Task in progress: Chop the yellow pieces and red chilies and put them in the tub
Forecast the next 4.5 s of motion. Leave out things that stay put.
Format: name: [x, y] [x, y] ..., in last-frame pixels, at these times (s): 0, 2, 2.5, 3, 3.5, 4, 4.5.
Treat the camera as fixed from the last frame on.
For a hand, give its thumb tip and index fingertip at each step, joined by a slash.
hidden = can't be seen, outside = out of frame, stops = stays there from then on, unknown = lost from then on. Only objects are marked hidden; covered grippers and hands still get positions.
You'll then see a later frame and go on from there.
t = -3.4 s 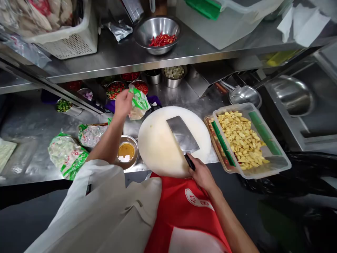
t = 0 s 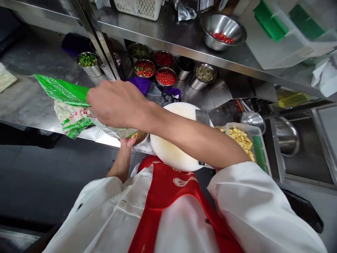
steel cleaver with black handle: [203, 130] [203, 130] [203, 130] [203, 130] [203, 130] [206, 133] [221, 152]
green and white plastic bag: [90, 109] outside hidden hidden hidden hidden hidden
left hand: [123, 126]/[129, 121] [182, 125]/[179, 118] unknown
right hand: [94, 95]/[100, 109] outside unknown

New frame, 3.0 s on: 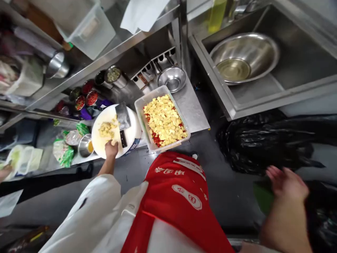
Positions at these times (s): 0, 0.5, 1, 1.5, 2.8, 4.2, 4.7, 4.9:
steel cleaver with black handle: [123, 122] [123, 122] [125, 122] [129, 133] [129, 127] stops
left hand: [117, 141]/[114, 140] [111, 139]/[112, 139] [123, 125]/[126, 126] [118, 115]/[120, 115] [112, 131]/[114, 127] [127, 133]/[129, 131] [123, 146]/[122, 142] [121, 146]/[119, 143]
right hand: [276, 156]/[278, 159] [134, 140]/[133, 134] [128, 142]/[129, 131] [130, 152]/[138, 143] [133, 140]/[136, 137] stops

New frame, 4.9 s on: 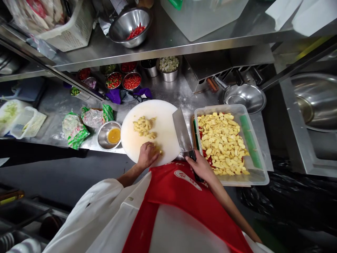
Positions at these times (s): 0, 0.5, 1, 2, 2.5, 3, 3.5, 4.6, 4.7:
steel cleaver with black handle: [184, 137] [176, 141] [171, 156] [161, 153] [155, 150] [159, 151] [158, 151] [148, 151] [148, 150]
left hand: [158, 153]/[155, 147] [159, 153]/[156, 151] [157, 152]/[156, 150] [155, 153]/[158, 152] [156, 153]/[158, 152] [155, 153]/[156, 153] [154, 154]/[156, 153] stops
right hand: [186, 157]/[188, 155] [194, 165]/[189, 156] [192, 171]/[184, 162] [174, 164]/[176, 164] [174, 163]/[176, 164] [175, 163]/[177, 164] [172, 164]/[174, 164] [166, 162]/[168, 163] [165, 162]/[167, 162]

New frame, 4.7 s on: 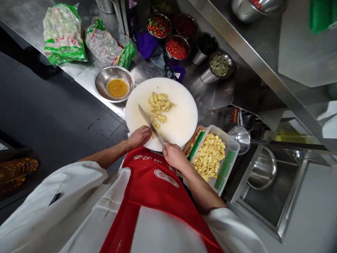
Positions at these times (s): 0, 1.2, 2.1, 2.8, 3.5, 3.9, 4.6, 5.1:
steel cleaver with black handle: [153, 128] [154, 125] [186, 134] [176, 138] [170, 133] [166, 133] [167, 133] [168, 131]
left hand: [151, 136]/[152, 136] [150, 135]/[152, 136] [160, 122]/[163, 118] [149, 113]/[150, 110] [154, 128]/[154, 123] [149, 123]/[150, 121] [156, 121]/[158, 120] [158, 123]/[159, 121]
right hand: [164, 149]/[164, 150] [163, 146]/[160, 145] [183, 154]/[181, 156] [178, 159]/[174, 158] [173, 151]/[171, 150] [171, 152]/[169, 152] [171, 152]/[169, 152] [173, 149]/[171, 151]

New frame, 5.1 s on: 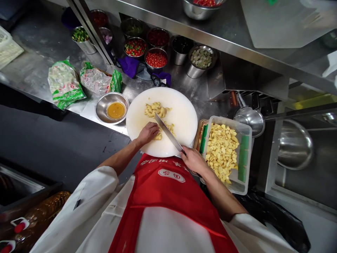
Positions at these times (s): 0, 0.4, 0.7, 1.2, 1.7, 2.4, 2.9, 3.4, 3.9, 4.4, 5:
steel cleaver with black handle: [170, 136] [170, 135] [164, 131] [166, 134] [162, 129] [166, 133] [164, 127] [163, 128] [159, 118] [160, 134] [159, 135]
left hand: [159, 131]/[160, 129] [158, 131]/[159, 130] [158, 130]/[160, 130] [157, 131]/[159, 130] [157, 131]/[159, 131] [157, 131]/[158, 131] [157, 130]/[158, 131] [157, 131]/[157, 132] [156, 131]/[159, 130] [145, 139]/[147, 137] [149, 136]/[152, 135]
right hand: [181, 152]/[180, 154] [182, 154]/[181, 156] [180, 151]/[179, 152] [177, 149]/[177, 151] [177, 147]/[176, 149] [181, 148]/[181, 150] [179, 143]/[179, 145] [180, 142]/[180, 145] [173, 132]/[172, 134] [175, 149]/[175, 151] [177, 156]/[174, 152]

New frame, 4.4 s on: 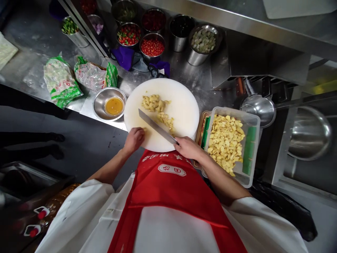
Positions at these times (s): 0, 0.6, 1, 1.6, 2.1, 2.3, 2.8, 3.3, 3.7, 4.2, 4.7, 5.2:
steel cleaver with black handle: [159, 129] [158, 131] [155, 129] [158, 133] [153, 131] [152, 131] [156, 135] [159, 136] [156, 136] [155, 136] [157, 137] [154, 134]
right hand: [175, 144]/[176, 146] [176, 151]/[173, 147] [172, 149]/[172, 149] [169, 149]/[170, 150] [171, 151]/[171, 152] [170, 150]/[168, 150] [175, 155]/[174, 155] [173, 154]/[172, 153] [172, 153]/[170, 152] [171, 153]/[169, 152] [173, 155]/[172, 154] [170, 152]/[169, 151]

